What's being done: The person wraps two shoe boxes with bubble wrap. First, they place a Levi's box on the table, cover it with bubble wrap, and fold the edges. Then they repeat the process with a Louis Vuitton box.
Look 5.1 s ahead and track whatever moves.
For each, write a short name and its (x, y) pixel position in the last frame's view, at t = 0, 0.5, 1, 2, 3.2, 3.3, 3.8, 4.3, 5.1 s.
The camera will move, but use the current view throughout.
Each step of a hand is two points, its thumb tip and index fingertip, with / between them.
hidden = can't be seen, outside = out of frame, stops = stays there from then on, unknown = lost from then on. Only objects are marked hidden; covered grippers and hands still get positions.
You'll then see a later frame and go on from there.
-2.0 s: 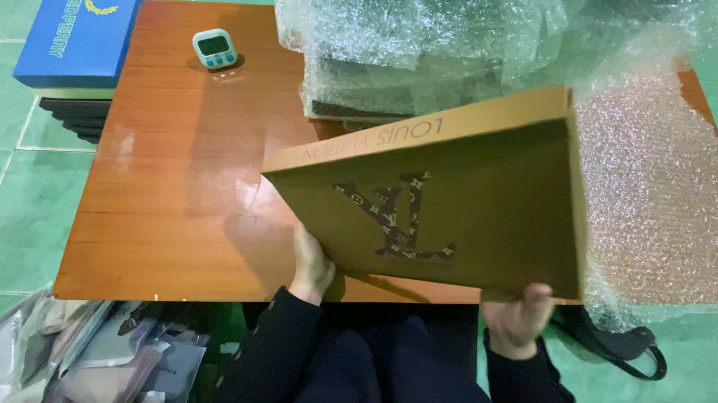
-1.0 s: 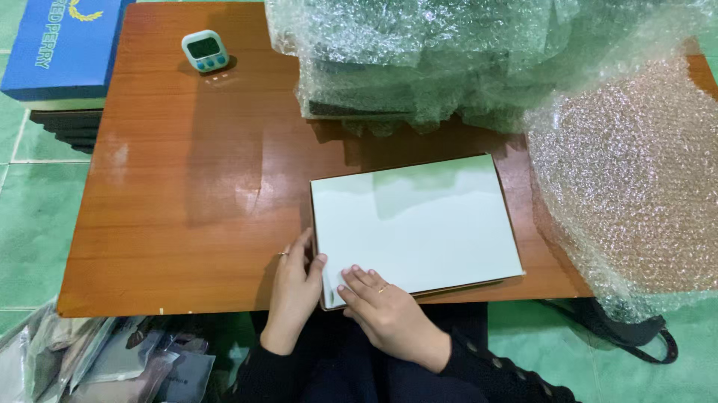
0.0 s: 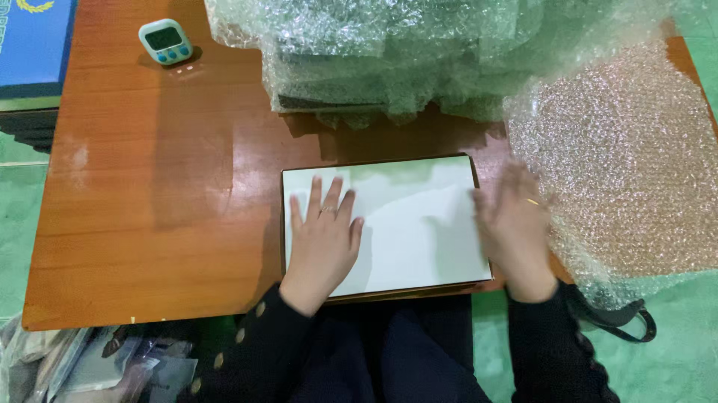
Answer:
tan Louis Vuitton box: (384, 228) (384, 228) (384, 228) (384, 228) (413, 203) (418, 209) (412, 219) stops
left hand: (359, 225)/(347, 195) (374, 210)/(367, 176) (283, 200)/(261, 181) (280, 226)/(248, 197) (282, 239)/(269, 229) (289, 244)/(278, 233) (357, 247)/(338, 202) (346, 241)/(341, 221) (350, 247)/(331, 214)
right hand: (478, 192)/(515, 166) (368, 214)/(377, 169) (461, 183)/(491, 168) (470, 225)/(496, 195) (508, 218)/(535, 210) (506, 222)/(533, 215) (509, 227)/(539, 215) (353, 255)/(369, 194) (507, 205)/(518, 199)

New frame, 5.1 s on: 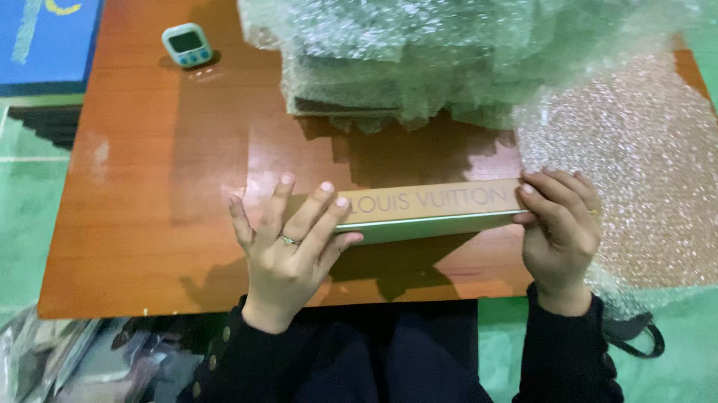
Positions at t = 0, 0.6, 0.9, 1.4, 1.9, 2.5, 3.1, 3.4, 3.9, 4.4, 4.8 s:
tan Louis Vuitton box: (417, 210) (431, 211) (422, 203) (417, 198) (438, 179) (453, 209) (398, 222) stops
left hand: (357, 235)/(340, 201) (285, 247)/(281, 204) (250, 228)/(266, 171) (286, 244)/(291, 212) (306, 228)/(323, 209) (325, 246)/(324, 227) (322, 246)/(301, 214) (355, 251)/(348, 213) (358, 208)/(346, 178) (320, 181)/(305, 149) (378, 253)/(374, 220)
right hand: (512, 199)/(523, 192) (521, 197)/(530, 192) (518, 215)/(592, 175) (483, 229)/(497, 206) (534, 263)/(550, 250) (401, 300)/(394, 297) (356, 293)/(346, 266) (348, 281)/(352, 231) (447, 198)/(468, 157) (425, 193)/(444, 159) (381, 254)/(383, 218)

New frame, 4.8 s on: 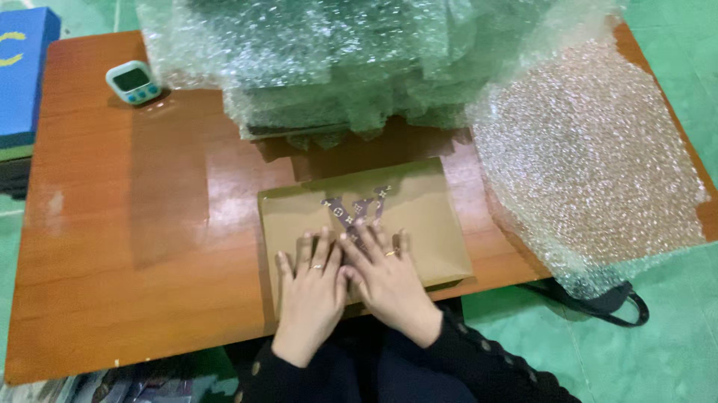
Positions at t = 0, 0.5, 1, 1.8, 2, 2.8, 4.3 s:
clear bubble wrap sheet: (586, 166) (586, 166) (586, 166) (586, 166) (586, 166) (636, 222) (460, 182)
left hand: (344, 271)/(337, 238) (279, 316)/(250, 259) (323, 310)/(320, 255) (326, 257)/(320, 219) (269, 243)/(242, 223) (495, 192)/(531, 151) (320, 209)/(335, 186)
right hand: (348, 271)/(345, 235) (451, 256)/(467, 221) (396, 295)/(385, 255) (404, 254)/(404, 214) (513, 218)/(522, 197) outside (471, 245)/(493, 220)

